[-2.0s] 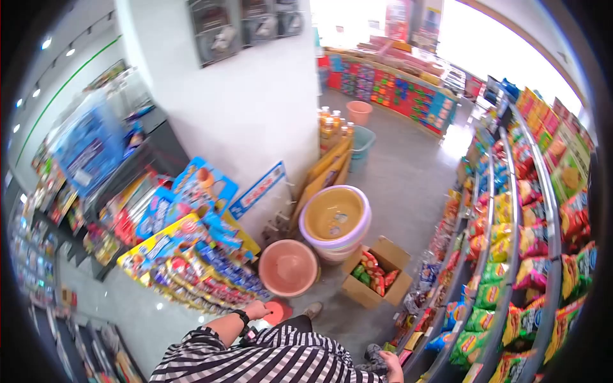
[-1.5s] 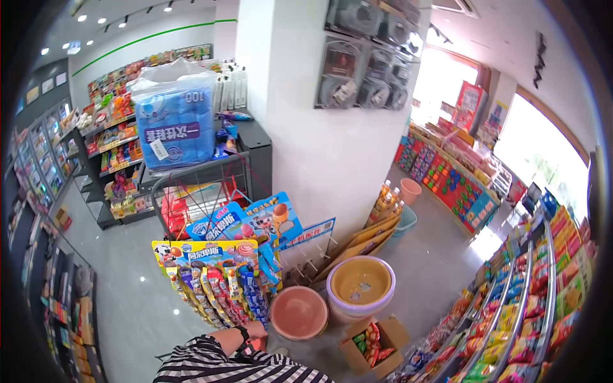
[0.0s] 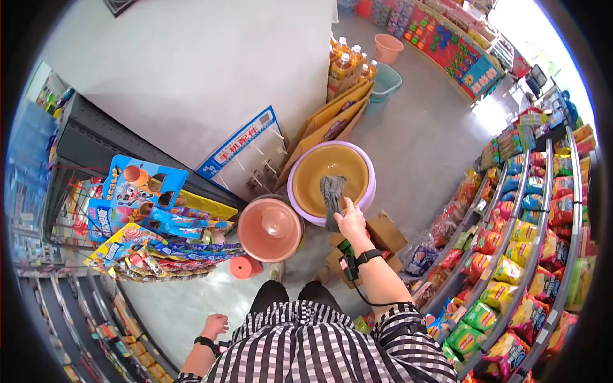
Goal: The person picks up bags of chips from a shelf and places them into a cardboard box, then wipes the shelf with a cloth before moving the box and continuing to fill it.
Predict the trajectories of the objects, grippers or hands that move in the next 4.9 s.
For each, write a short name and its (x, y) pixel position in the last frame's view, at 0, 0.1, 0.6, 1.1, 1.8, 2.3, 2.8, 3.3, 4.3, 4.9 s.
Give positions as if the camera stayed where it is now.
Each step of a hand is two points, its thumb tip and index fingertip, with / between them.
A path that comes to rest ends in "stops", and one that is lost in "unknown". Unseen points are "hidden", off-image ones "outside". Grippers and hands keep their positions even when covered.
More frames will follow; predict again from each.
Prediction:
gray checked cloth: (332, 196) (331, 214) (317, 190) stops
open cardboard box: (372, 249) (372, 249) (372, 249) (372, 249) (361, 250) (378, 277) (377, 296) (369, 335) (369, 320) (353, 312)
green Lay's chip bag: (354, 253) (354, 253) (354, 253) (354, 253) (354, 253) (363, 280) (353, 295) (341, 317) outside outside
green Lay's chip bag: (348, 244) (348, 244) (348, 244) (348, 244) (348, 244) (355, 267) (344, 271) (341, 296) (341, 285) (325, 282)
red Lay's chip bag: (365, 265) (365, 265) (365, 265) (365, 265) (365, 265) (369, 298) (362, 318) (353, 349) (355, 330) (343, 327)
red Lay's chip bag: (362, 235) (362, 235) (362, 235) (362, 235) (362, 235) (376, 253) (377, 263) (377, 305) (380, 279) (365, 273)
red Lay's chip bag: (379, 258) (379, 258) (379, 258) (379, 258) (379, 258) (387, 290) (386, 308) (371, 345) (379, 321) (367, 317)
red Lay's chip bag: hidden hidden (369, 245) (369, 245) (369, 245) (377, 270) (375, 283) (372, 287) (366, 294) (351, 292)
left hand: (226, 318)/(228, 319) (226, 313)/(228, 313) (243, 274)/(243, 274) (285, 277)/(280, 273) (294, 295)/(294, 271) (354, 268)/(363, 250) (358, 280)/(363, 277) (349, 303)/(354, 297) (350, 303)/(354, 297) (332, 297)/(336, 292)
right hand: (338, 214)/(347, 200) (340, 229)/(343, 230) (370, 303)/(368, 306) (368, 297)/(366, 298) (370, 272)/(369, 277) (373, 310)/(370, 314) (374, 333)/(368, 338) (341, 329)/(346, 329) outside outside

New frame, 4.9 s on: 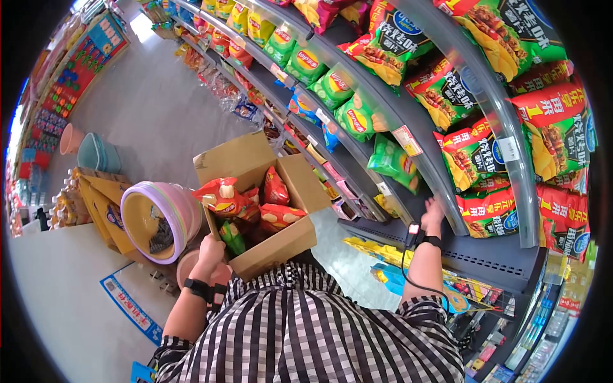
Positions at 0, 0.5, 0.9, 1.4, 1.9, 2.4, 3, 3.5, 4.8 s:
open cardboard box: (259, 209) (251, 219) (256, 227) (265, 223) (264, 221) (263, 220) (264, 216) (260, 215) (248, 210)
green Lay's chip bag: (395, 163) (393, 159) (403, 148) (411, 141) (388, 138) (388, 138) (388, 138) (388, 138) hidden
green Lay's chip bag: (232, 237) (226, 246) (233, 253) (239, 248) (239, 248) (240, 249) (239, 244) (239, 244) (344, 197)
red Lay's chip bag: (282, 216) (274, 222) (279, 232) (285, 230) (286, 230) (286, 230) (287, 228) (286, 226) (276, 218)
red Lay's chip bag: (219, 195) (215, 206) (225, 217) (235, 212) (236, 211) (237, 210) (237, 204) (236, 205) (223, 196)
red Lay's chip bag: (275, 187) (265, 195) (269, 207) (279, 204) (279, 204) (279, 204) (281, 200) (278, 198) (269, 189)
red Lay's chip bag: (249, 204) (242, 211) (249, 220) (259, 215) (259, 213) (260, 212) (260, 208) (259, 207) (246, 203)
left hand: (221, 245)/(221, 238) (216, 252)/(213, 241) (223, 257)/(219, 247) (231, 253)/(227, 241) unknown
right hand: (426, 191)/(424, 189) (398, 159)/(388, 171) (410, 154)/(406, 162) (411, 138)/(408, 140) (346, 147)/(352, 128) (356, 120)/(363, 102) (354, 125)/(354, 107) (339, 141)/(337, 127) (369, 210)/(370, 197)

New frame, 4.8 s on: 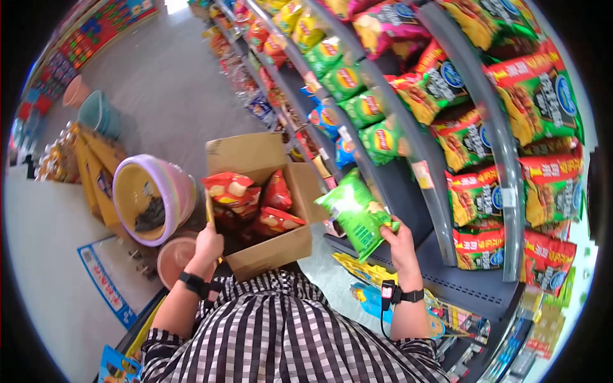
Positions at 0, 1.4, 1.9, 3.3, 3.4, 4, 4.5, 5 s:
open cardboard box: (257, 209) (265, 203) (262, 209) (259, 216) (261, 215) (272, 212) (272, 218) (286, 209)
green Lay's chip bag: (357, 214) (403, 196) (407, 198) (403, 168) (403, 168) (404, 174) stops
red Lay's chip bag: (279, 221) (283, 218) (283, 223) (278, 227) (280, 227) (283, 234) (308, 229) (400, 234)
red Lay's chip bag: (229, 189) (228, 185) (229, 194) (229, 200) (231, 198) (253, 196) (247, 197) (255, 182)
red Lay's chip bag: (277, 191) (283, 186) (280, 193) (275, 199) (278, 199) (294, 205) (292, 202) (306, 207)
red Lay's chip bag: (249, 201) (254, 195) (254, 204) (252, 207) (254, 206) hidden hidden (276, 205)
left hand: (217, 235)/(213, 228) (220, 234)/(218, 223) (221, 242)/(219, 233) (220, 245)/(216, 233) (221, 244)/(217, 232) (229, 245)/(219, 227) (224, 245)/(218, 235) (232, 231)/(226, 218)
right hand: (381, 229)/(382, 218) (418, 207)/(424, 198) (419, 200)/(428, 202) (410, 165)/(413, 172) (411, 164)/(414, 171) (300, 244)/(304, 221) (332, 229)/(335, 228) (407, 252)/(404, 248)

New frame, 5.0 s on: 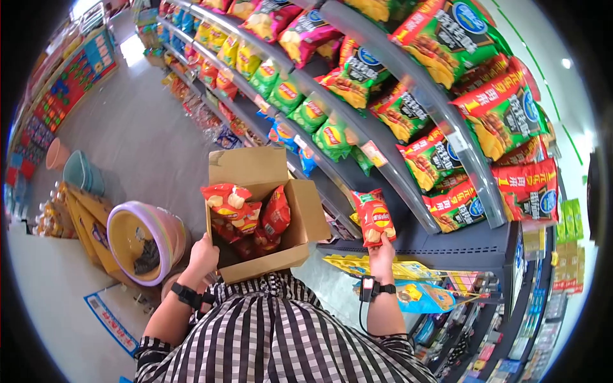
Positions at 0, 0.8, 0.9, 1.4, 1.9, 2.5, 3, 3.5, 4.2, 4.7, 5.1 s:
red Lay's chip bag: (374, 217) (377, 209) (375, 207) (377, 191) (373, 187) (370, 184) (368, 186) (361, 163) stops
red Lay's chip bag: (226, 200) (231, 213) (230, 212) (241, 210) (228, 209) (229, 212) (232, 213) (229, 216) (229, 217) (231, 215) (235, 209)
red Lay's chip bag: (276, 213) (276, 220) (276, 219) (285, 221) (276, 217) (274, 220) (275, 221) (271, 224) (270, 223) (271, 223) (279, 214)
red Lay's chip bag: (248, 216) (249, 227) (249, 227) (257, 227) (248, 224) (248, 227) (250, 228) (246, 229) hidden hidden hidden
left hand: (214, 248)/(207, 238) (215, 261)/(210, 252) (216, 262)/(211, 253) (223, 259)/(218, 250) (217, 259)/(211, 250) (216, 263)/(210, 254) (219, 262)/(210, 253) (216, 265)/(207, 254) (216, 263)/(206, 254) (219, 261)/(210, 253) (222, 260)/(214, 252)
right hand: (386, 232)/(383, 230) (387, 205)/(384, 209) (384, 204)/(382, 208) (394, 185)/(399, 180) (388, 193)/(384, 196) (382, 181)/(382, 190) (375, 195)/(374, 199) (352, 170)/(353, 173) (345, 186)/(353, 181) (350, 175)/(360, 166) (239, 235)/(239, 216)

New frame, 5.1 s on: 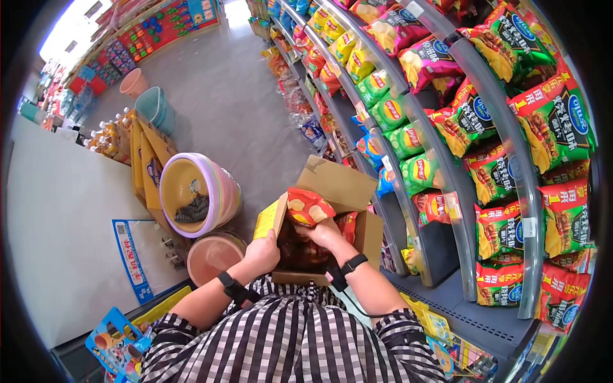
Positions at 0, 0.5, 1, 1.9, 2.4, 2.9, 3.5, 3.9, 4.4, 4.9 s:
open cardboard box: (321, 228) (312, 230) (305, 242) (316, 263) (311, 264) (315, 269) (316, 278) (320, 280) (322, 291) (326, 279)
red Lay's chip bag: (308, 207) (335, 214) (437, 259) (466, 231) (455, 232) (455, 232) hidden hidden hidden hidden
red Lay's chip bag: (347, 227) (332, 235) (321, 241) (330, 254) (327, 256) (336, 259) (337, 271) (329, 273) (325, 288) (316, 293)
red Lay's chip bag: hidden hidden (292, 229) (304, 250) (300, 253) (302, 257) (306, 271) (304, 274) (302, 284) (309, 271)
left hand: (274, 248)/(268, 237) (262, 246)/(258, 235) (259, 249)/(257, 234) (278, 280)/(275, 263) (275, 287)/(268, 271) (276, 292)/(270, 275) (277, 297)/(271, 283) (278, 300)/(273, 283) (280, 309)/(275, 289) (279, 296)/(275, 277)
right hand: (299, 231)/(306, 212) (339, 228)/(341, 216) (439, 260)/(433, 260) (470, 225)/(471, 224) (416, 246)/(418, 245) (324, 271)/(329, 274) (346, 284)/(352, 275) (337, 274)/(336, 269) (338, 289)/(330, 272) (328, 297)/(327, 282)

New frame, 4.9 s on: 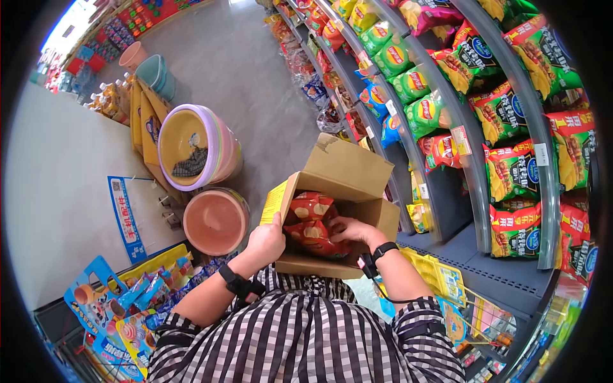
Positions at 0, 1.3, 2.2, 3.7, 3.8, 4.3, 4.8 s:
open cardboard box: (331, 215) (325, 207) (332, 207) (320, 206) (322, 205) (330, 204) (345, 217)
red Lay's chip bag: (319, 237) (456, 194) (458, 184) (457, 176) hidden hidden hidden
red Lay's chip bag: (312, 206) (313, 193) (319, 193) (453, 195) (455, 191) (449, 181) (449, 181)
red Lay's chip bag: hidden (324, 221) (329, 220) (321, 220) (322, 220) (329, 220) (333, 234)
left hand: (279, 235)/(275, 214) (272, 222)/(269, 203) (281, 223)/(277, 203) (269, 222)/(264, 204) (270, 222)/(265, 204) (278, 224)/(274, 204) (300, 235)/(302, 209)
right hand: (332, 242)/(331, 227) (456, 200)/(459, 198) (464, 195)/(468, 198) (455, 202)/(456, 201) (461, 196)/(461, 195) (446, 199)/(445, 202) (335, 235)/(334, 221)

